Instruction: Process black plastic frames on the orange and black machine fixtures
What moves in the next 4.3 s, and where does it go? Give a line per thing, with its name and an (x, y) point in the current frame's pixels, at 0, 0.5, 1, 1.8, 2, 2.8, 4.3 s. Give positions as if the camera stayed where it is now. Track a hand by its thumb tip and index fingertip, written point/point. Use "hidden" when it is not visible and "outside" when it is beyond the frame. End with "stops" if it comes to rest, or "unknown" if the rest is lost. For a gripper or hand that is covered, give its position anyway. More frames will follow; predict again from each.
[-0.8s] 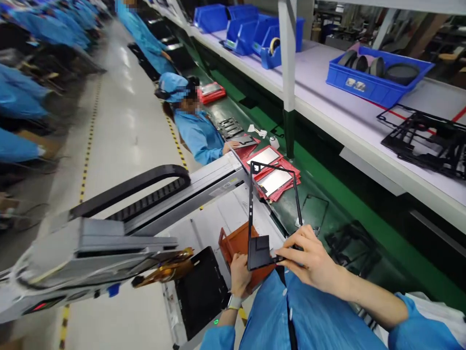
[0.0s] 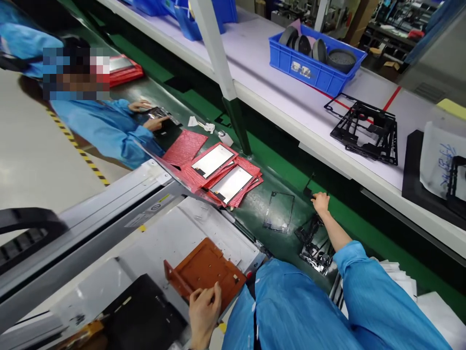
black plastic frame: (317, 189) (305, 186) stops
black plastic frame: (279, 211) (280, 211) (205, 273) (211, 270) stops
bunch of white foam sleeves: hidden hidden hidden hidden hidden (398, 321) outside
orange hinged fixture lid: (179, 282) (178, 285) (165, 301) (168, 303) (181, 292) hidden (215, 276)
left hand: (220, 285)/(218, 301) (224, 290)/(223, 307) (215, 312)/(215, 331) (222, 309)/(227, 310) (231, 301)/(231, 298) (259, 285)/(259, 278) unknown
right hand: (313, 198)/(313, 197) (276, 232)/(274, 230) (237, 290)/(234, 291) (234, 301)/(227, 294) (236, 308)/(228, 303) (399, 315)/(410, 312) (374, 339)/(377, 320)

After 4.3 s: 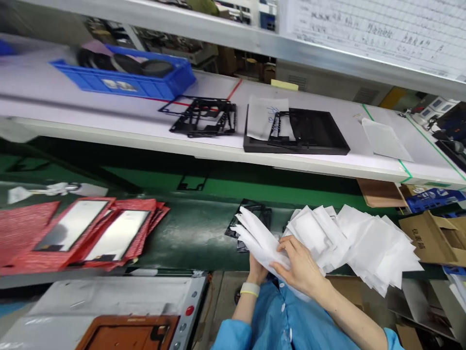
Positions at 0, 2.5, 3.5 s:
stack of black plastic frames: hidden (216, 287) outside
bunch of white foam sleeves: (268, 248) (378, 261) (378, 261)
right hand: (272, 264)/(274, 249) (376, 235)/(387, 230) outside

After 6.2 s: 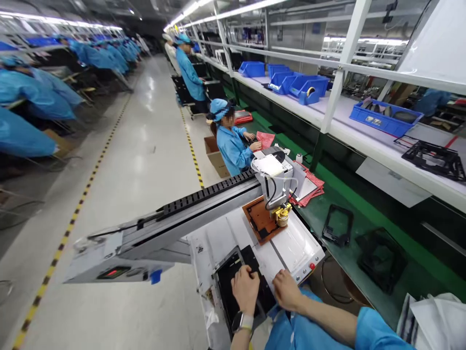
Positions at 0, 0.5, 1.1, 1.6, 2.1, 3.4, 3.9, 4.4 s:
black plastic frame: (246, 287) (246, 287) (242, 294) (193, 321) (241, 280) (355, 209) (359, 198) (359, 198)
black hinged fixture lid: (232, 290) (184, 345) outside (185, 328) (205, 320) hidden hidden (235, 279)
left hand: (250, 275)/(251, 272) (188, 322)/(183, 326) (186, 322)/(183, 320) (200, 309)/(205, 310) (210, 299)/(210, 304) unknown
right hand: (276, 292)/(272, 288) (256, 319)/(253, 313) (256, 314)/(254, 310) outside (281, 320)/(263, 323) (350, 221)/(349, 220) (338, 231)/(339, 231) (334, 238)/(332, 238)

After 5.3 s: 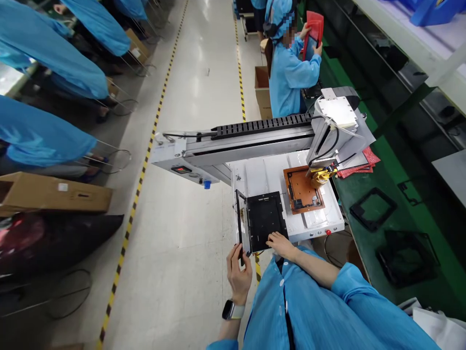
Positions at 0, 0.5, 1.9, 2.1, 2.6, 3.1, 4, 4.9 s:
black hinged fixture lid: (242, 226) (253, 222) hidden hidden hidden hidden (263, 218) (263, 218)
left hand: (245, 255)/(241, 245) (263, 252)/(263, 239) (310, 257)/(311, 253) (315, 251)/(314, 251) (325, 246)/(323, 246) (332, 246)/(328, 246) (327, 247)/(326, 248) (324, 196)/(323, 196)
right hand: (271, 247)/(268, 246) (272, 252)/(268, 240) (392, 257)/(390, 260) (392, 254)/(389, 256) (393, 254)/(390, 254) (382, 257)/(386, 254) (382, 276)/(377, 271) (365, 268)/(358, 267)

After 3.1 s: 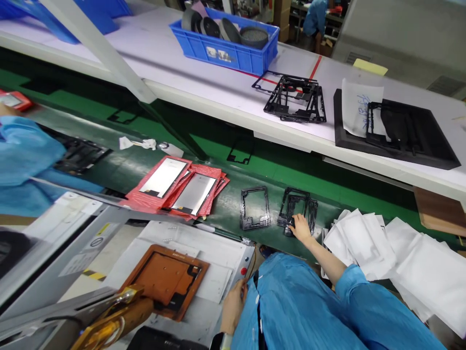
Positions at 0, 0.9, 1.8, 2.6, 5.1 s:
black plastic frame: (166, 281) (166, 281) (166, 281) (166, 281) outside
orange hinged fixture lid: (165, 281) (165, 281) (165, 281) (181, 292) (150, 328)
left hand: (247, 285)/(250, 281) (244, 291)/(249, 287) (195, 259)/(199, 253) (213, 260)/(217, 262) (199, 300)/(214, 300)
right hand: (293, 224)/(293, 218) (302, 238)/(298, 236) (287, 253)/(285, 257) (254, 261)/(250, 262) outside

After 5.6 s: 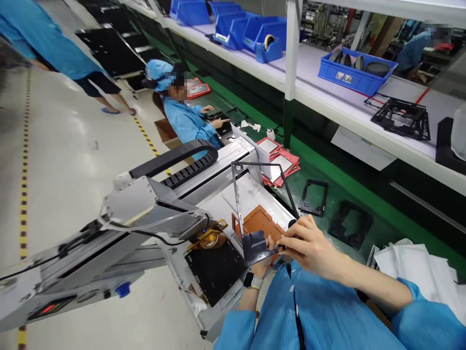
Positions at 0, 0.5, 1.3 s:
black plastic frame: (264, 209) (290, 187) (349, 177)
orange hinged fixture lid: (245, 233) (247, 230) (255, 226)
right hand: (280, 250)/(276, 245) (307, 218)/(305, 217) (346, 189)/(345, 188)

